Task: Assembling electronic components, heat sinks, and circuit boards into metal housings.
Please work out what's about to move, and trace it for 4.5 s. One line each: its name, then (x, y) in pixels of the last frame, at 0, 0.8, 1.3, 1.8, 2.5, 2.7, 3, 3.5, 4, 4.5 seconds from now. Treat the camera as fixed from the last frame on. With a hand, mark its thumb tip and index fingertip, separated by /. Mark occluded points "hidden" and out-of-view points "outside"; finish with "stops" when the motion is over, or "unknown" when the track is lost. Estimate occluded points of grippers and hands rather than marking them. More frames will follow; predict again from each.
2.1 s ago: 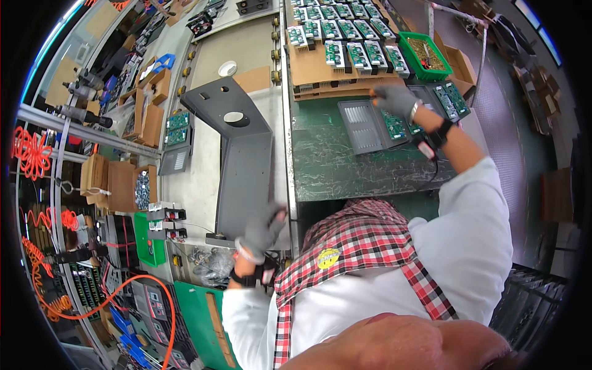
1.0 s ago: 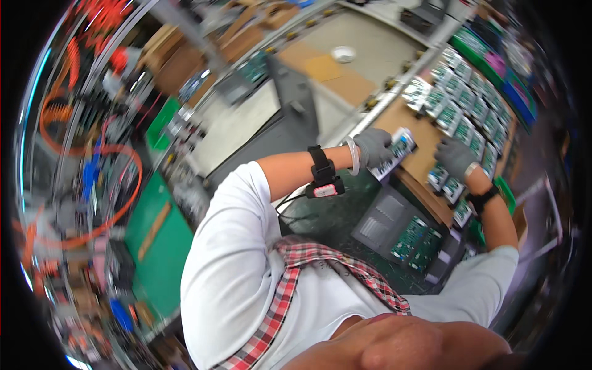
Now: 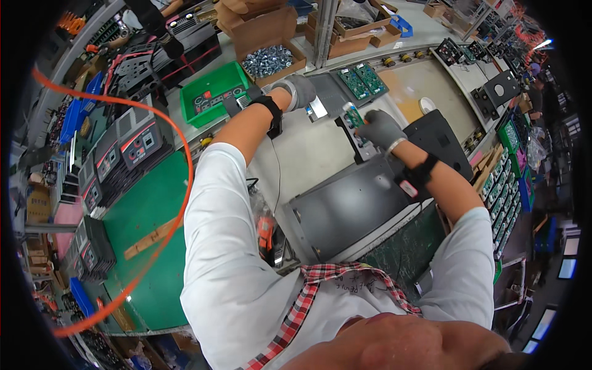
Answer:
aluminum heat sink with circuit board: (315, 108) (292, 111) (295, 105) stops
aluminum heat sink with circuit board: (354, 125) (310, 107) (310, 109) (310, 100) stops
white work pallet carrying metal housing: (310, 157) (310, 157) (310, 157) (310, 157) (338, 146) (336, 141) (322, 143) (331, 136) (359, 122) (396, 109)
left hand: (301, 97)/(303, 97) (285, 96)/(287, 95) (299, 73)/(303, 67) (267, 202)/(272, 193) (305, 258)/(302, 249) (302, 238)/(300, 241) (294, 237)/(289, 234) (302, 232)/(295, 229) (326, 212)/(321, 210) (372, 196)/(365, 189)
right hand: (359, 132)/(366, 127) (304, 94)/(310, 91) (304, 97)/(307, 92) (319, 165)/(316, 155) (420, 286)/(423, 282) (428, 297)/(431, 290) (434, 306)/(435, 297) (419, 297)/(421, 289) (421, 303)/(426, 295) (422, 316)/(427, 309)

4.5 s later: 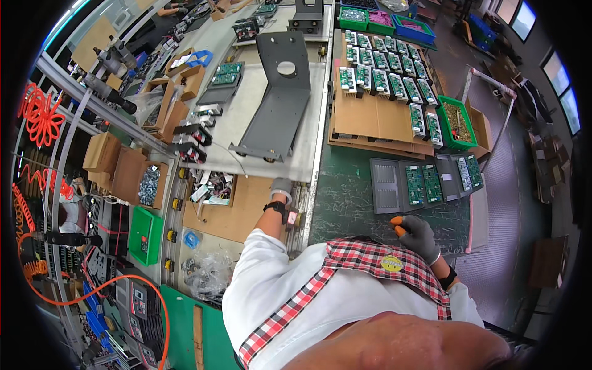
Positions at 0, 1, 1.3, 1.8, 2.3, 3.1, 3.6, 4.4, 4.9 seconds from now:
orange and black electric screwdriver: (244, 289) (244, 289) (244, 289) (244, 289) (244, 289) (244, 289) (244, 289) (253, 297) (266, 235)
left hand: (293, 184)/(286, 185) (272, 317)/(267, 314) (273, 321)/(268, 319) (276, 331)/(272, 328) (298, 334)/(294, 335) (292, 336)/(290, 337) (284, 332)/(281, 332) (336, 359)/(333, 358) (322, 359)/(319, 357)
right hand: (400, 231)/(398, 222) (354, 258)/(341, 254) (327, 280)/(318, 276) (232, 206)/(233, 205) (193, 184)/(196, 187) (219, 116)/(220, 114) (234, 112)/(230, 113) (260, 299)/(258, 301) (260, 243)/(261, 228)

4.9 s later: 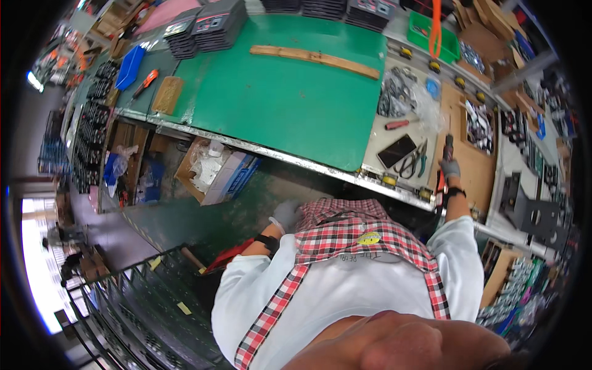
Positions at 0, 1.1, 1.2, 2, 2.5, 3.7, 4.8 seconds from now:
orange and black electric screwdriver: (446, 168) hidden hidden hidden hidden hidden (233, 106)
large green circuit board: hidden hidden hidden (104, 321) (104, 321) (99, 317) (149, 146)
left hand: (301, 209)/(301, 204) (231, 245)/(229, 241) (225, 249)/(224, 245) (142, 324)/(142, 325) (133, 356)/(136, 360) (126, 349)/(127, 352) (130, 157)/(137, 151)
right hand: (440, 160)/(448, 163) (239, 162)/(229, 152) (226, 171)/(215, 163) (125, 238)/(121, 241) (95, 302)/(92, 304) (91, 302)/(90, 300) (179, 118)/(184, 110)

